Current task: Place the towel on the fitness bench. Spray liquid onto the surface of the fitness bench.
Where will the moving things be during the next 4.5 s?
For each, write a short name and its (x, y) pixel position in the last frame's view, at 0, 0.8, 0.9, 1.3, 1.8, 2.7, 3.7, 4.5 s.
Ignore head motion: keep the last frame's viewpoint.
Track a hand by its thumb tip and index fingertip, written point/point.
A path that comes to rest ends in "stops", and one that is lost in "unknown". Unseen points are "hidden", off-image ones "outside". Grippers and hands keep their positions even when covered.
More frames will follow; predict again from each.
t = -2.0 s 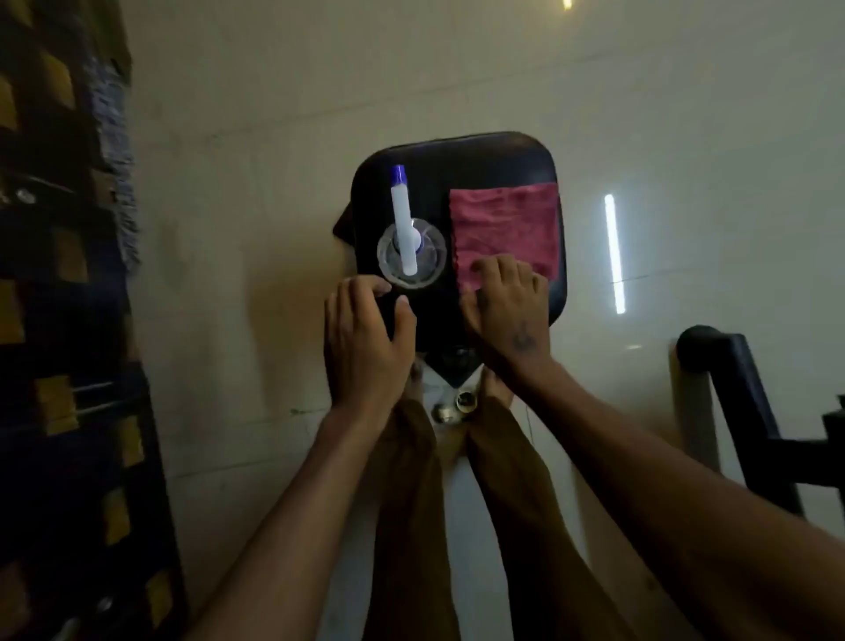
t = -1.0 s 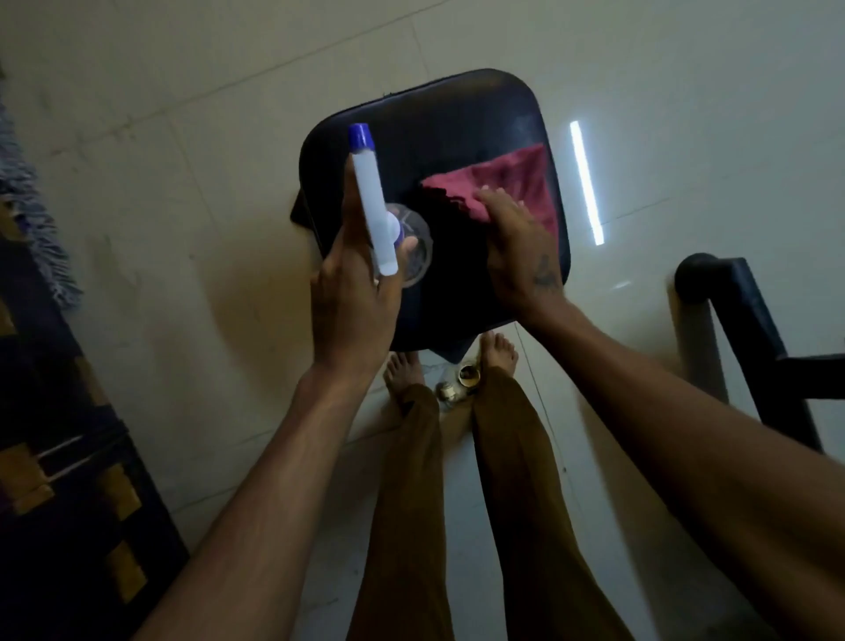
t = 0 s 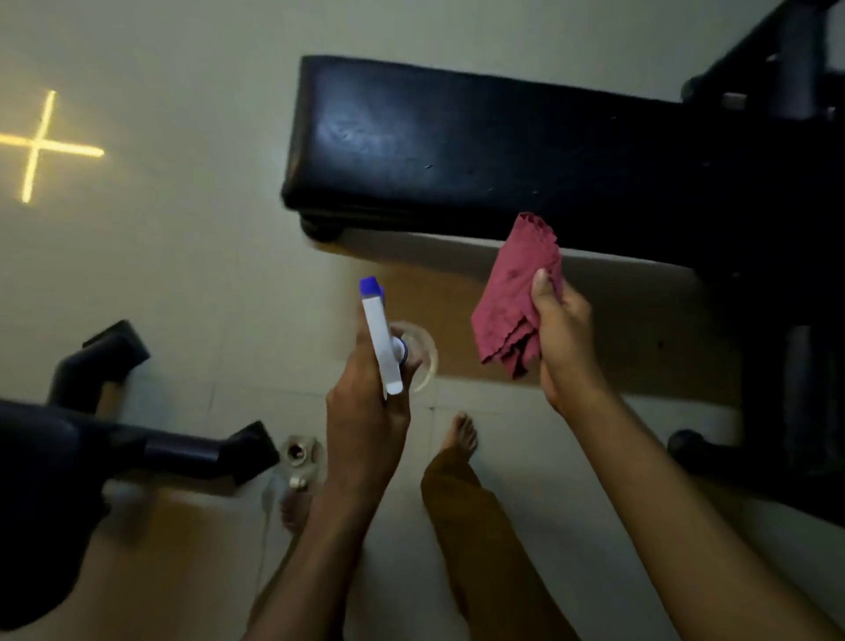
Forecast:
clear spray bottle with white and blue nozzle: (400, 352) (627, 149) (620, 141) (581, 146) (584, 121) (529, 180) (637, 215) (685, 256)
pink towel: (518, 296) (693, 137) (661, 167) stops
left hand: (404, 358)/(397, 334) (653, 131)/(648, 103) (645, 128)/(649, 98) (610, 132)/(600, 96) (525, 143)/(502, 124) (362, 133)/(331, 117) (450, 131)/(428, 107) (518, 149)/(497, 121)
right hand: (538, 269)/(520, 268) (685, 138)/(704, 115) (624, 176)/(649, 147) (645, 172)/(666, 128) (597, 54)/(593, 46) (480, 115)/(473, 131) (600, 144)/(590, 155) (668, 170)/(652, 178)

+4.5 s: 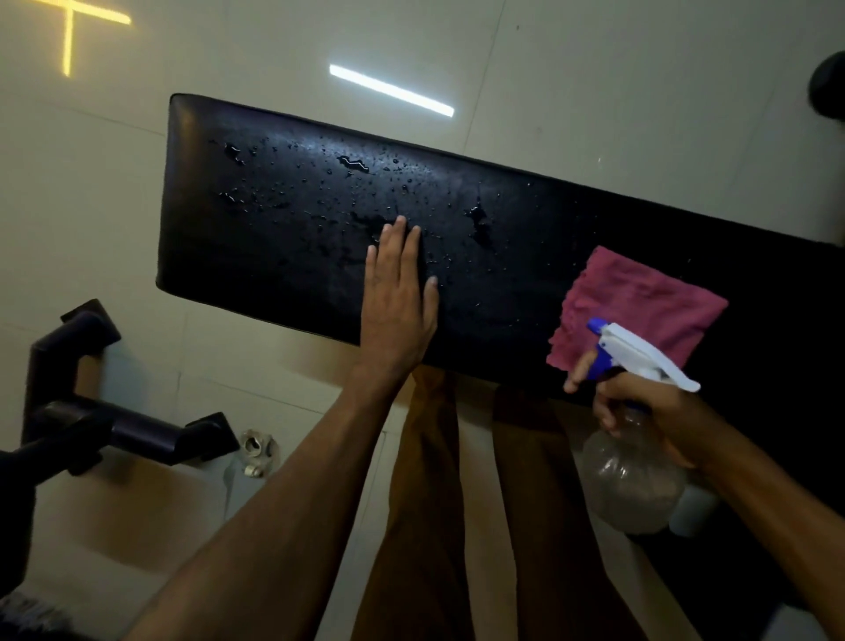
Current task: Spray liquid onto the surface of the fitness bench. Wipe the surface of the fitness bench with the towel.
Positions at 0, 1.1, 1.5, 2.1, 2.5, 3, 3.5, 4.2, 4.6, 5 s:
clear spray bottle with white and blue nozzle: (634, 436) (834, 359) (844, 357) (844, 357) (844, 357) (844, 357) (844, 357) (844, 357) hidden hidden
pink towel: (636, 321) (636, 321) (636, 321) (636, 321) (531, 276) (514, 211) (513, 222) (527, 330) (503, 299) (434, 203)
left hand: (430, 276)/(409, 230) (501, 288)/(502, 233) (509, 283)/(502, 233) (513, 281)/(503, 230) (432, 258)/(416, 206) (357, 241)/(338, 188) (345, 241)/(333, 187) (342, 239)/(332, 187) (343, 238)/(333, 186) (290, 226)/(276, 176)
right hand: (598, 389)/(577, 387) outside outside (629, 293)/(669, 247) (548, 233)/(544, 219) (458, 174)/(487, 138) (461, 191)/(491, 152) (475, 318)/(497, 281) (451, 292)/(472, 250) (374, 212)/(383, 164)

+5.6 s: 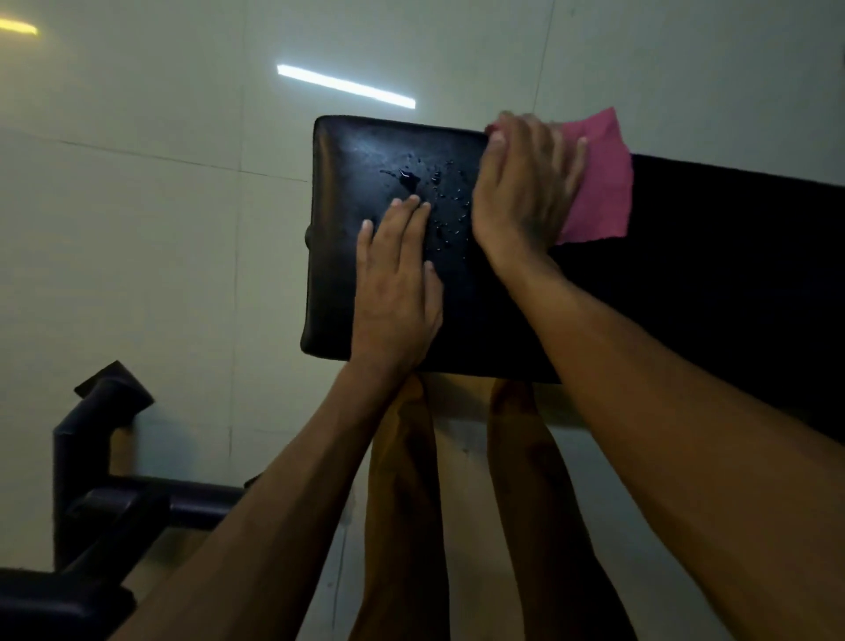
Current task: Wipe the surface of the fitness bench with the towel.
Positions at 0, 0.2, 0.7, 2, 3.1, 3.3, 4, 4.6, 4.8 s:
pink towel: (561, 178) (494, 174) (487, 175) (389, 312) (454, 277) (564, 337) (631, 342) (724, 320) (608, 303)
left hand: (425, 261)/(416, 204) (348, 248)/(336, 188) (529, 186)/(522, 125) (416, 308)/(353, 305) (470, 275)/(429, 242) (591, 366)/(598, 318) (609, 357)/(626, 312) (544, 294)/(551, 236) (541, 294)/(546, 237)
right hand: (499, 133)/(505, 115) (423, 166)/(435, 115) (595, 237)/(621, 180) (602, 247)/(615, 189) (645, 258)/(639, 204) (656, 259)/(651, 205) (686, 286)/(702, 225) (703, 311)/(745, 281) (580, 311)/(596, 258)

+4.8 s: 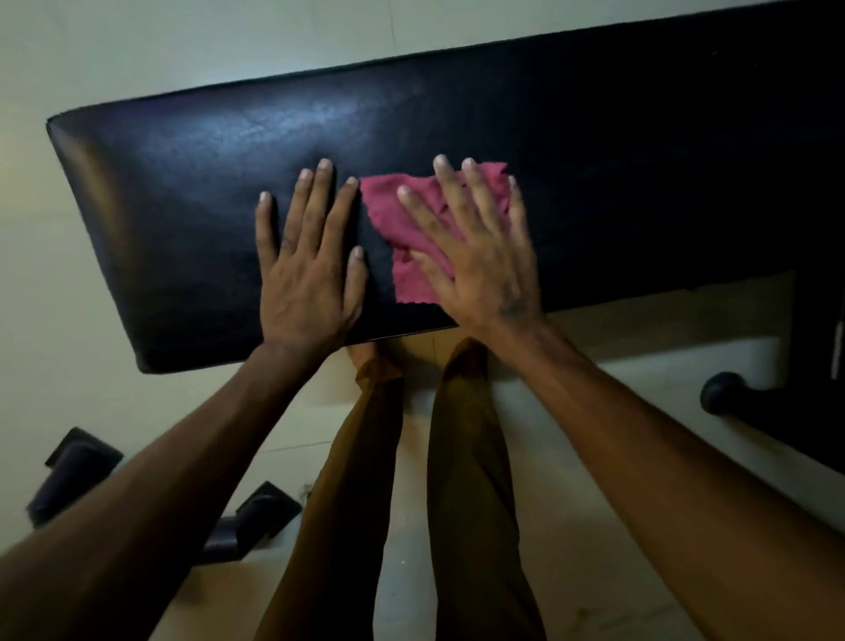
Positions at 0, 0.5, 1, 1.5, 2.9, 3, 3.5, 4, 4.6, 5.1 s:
pink towel: (442, 231) (614, 168) (614, 80) (691, 27) (660, 204) (717, 204) (724, 232) (759, 203) (731, 67) (647, 114)
left hand: (355, 243)/(337, 178) (355, 243)/(335, 177) (520, 228)/(513, 156) (537, 215)/(526, 142) (535, 215)/(526, 142) (535, 214)/(526, 142) (536, 215)/(525, 142) (534, 216)/(525, 142) (583, 186)/(584, 112) (563, 175)/(569, 114)
right hand: (410, 249)/(410, 186) (587, 160)/(633, 123) (599, 90)/(600, 25) (667, 1)/(656, 15) (632, 210)/(655, 154) (691, 212)/(710, 159) (694, 230)/(731, 206) (730, 206)/(762, 159) (706, 69)/(727, 12) (626, 125)/(631, 67)

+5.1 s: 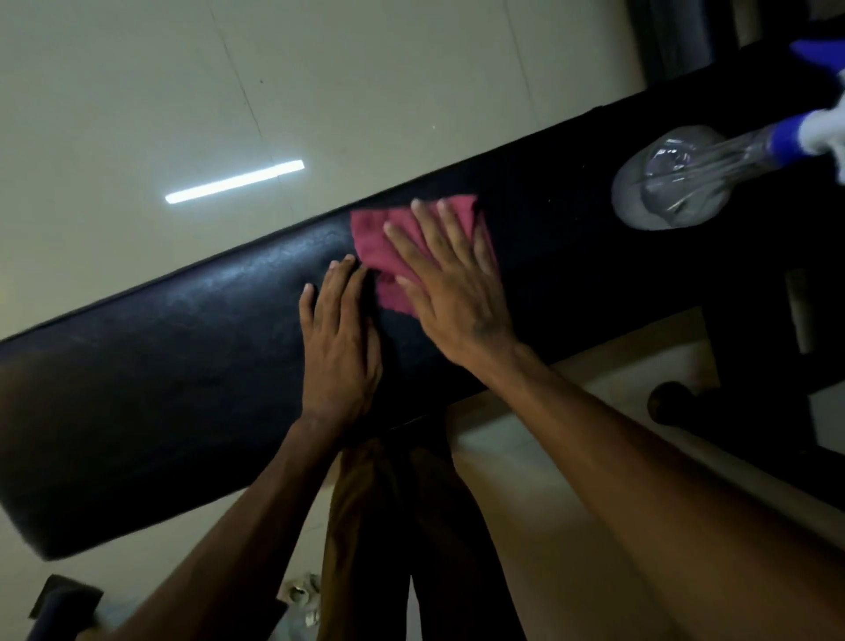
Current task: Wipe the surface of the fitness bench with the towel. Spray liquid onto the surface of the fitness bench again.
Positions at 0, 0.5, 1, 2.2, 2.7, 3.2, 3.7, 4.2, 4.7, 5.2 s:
clear spray bottle with white and blue nozzle: (730, 159) (730, 159) (730, 159) (730, 159) (757, 161) (730, 336) (806, 317) outside (824, 416) outside
pink towel: (420, 254) (513, 261) (484, 207) (472, 291) stops
left hand: (362, 317)/(355, 267) (331, 323)/(318, 268) (333, 325)/(319, 268) (552, 238)/(532, 173) (575, 231)/(544, 173) (572, 231)/(540, 166) (591, 231)/(554, 164) (647, 245)/(623, 173) (634, 251)/(615, 180) (717, 230)/(712, 163)
right hand: (403, 268)/(401, 217) (482, 267)/(515, 228) (469, 211)/(478, 163) (694, 168)/(791, 137) (764, 118)/(774, 62) (707, 306)/(676, 279) (799, 285)/(781, 266) outside (805, 382)/(782, 364) (835, 348)/(803, 331)

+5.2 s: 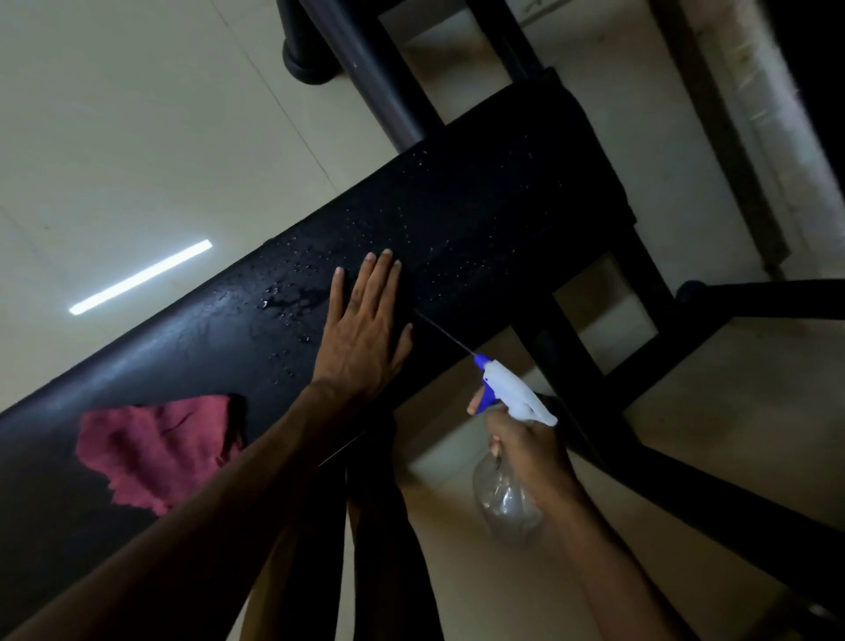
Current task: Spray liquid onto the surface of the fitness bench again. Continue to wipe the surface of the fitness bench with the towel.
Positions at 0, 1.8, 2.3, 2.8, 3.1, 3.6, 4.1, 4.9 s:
clear spray bottle with white and blue nozzle: (510, 456) (275, 536) outside outside outside stops
pink towel: (158, 449) (158, 449) (158, 449) (158, 449) (154, 471) (199, 447) (318, 338) (289, 391)
left hand: (409, 322)/(390, 263) (245, 500)/(195, 450) outside outside/(83, 633) (166, 620)/(138, 565) (148, 531)/(110, 502) (195, 414)/(151, 379) (187, 418)/(150, 378)
right hand: (493, 426)/(475, 411) (237, 520)/(195, 492) outside outside (50, 543)/(75, 439) (137, 477)/(160, 405) (248, 367)/(242, 342) (227, 417)/(215, 362)

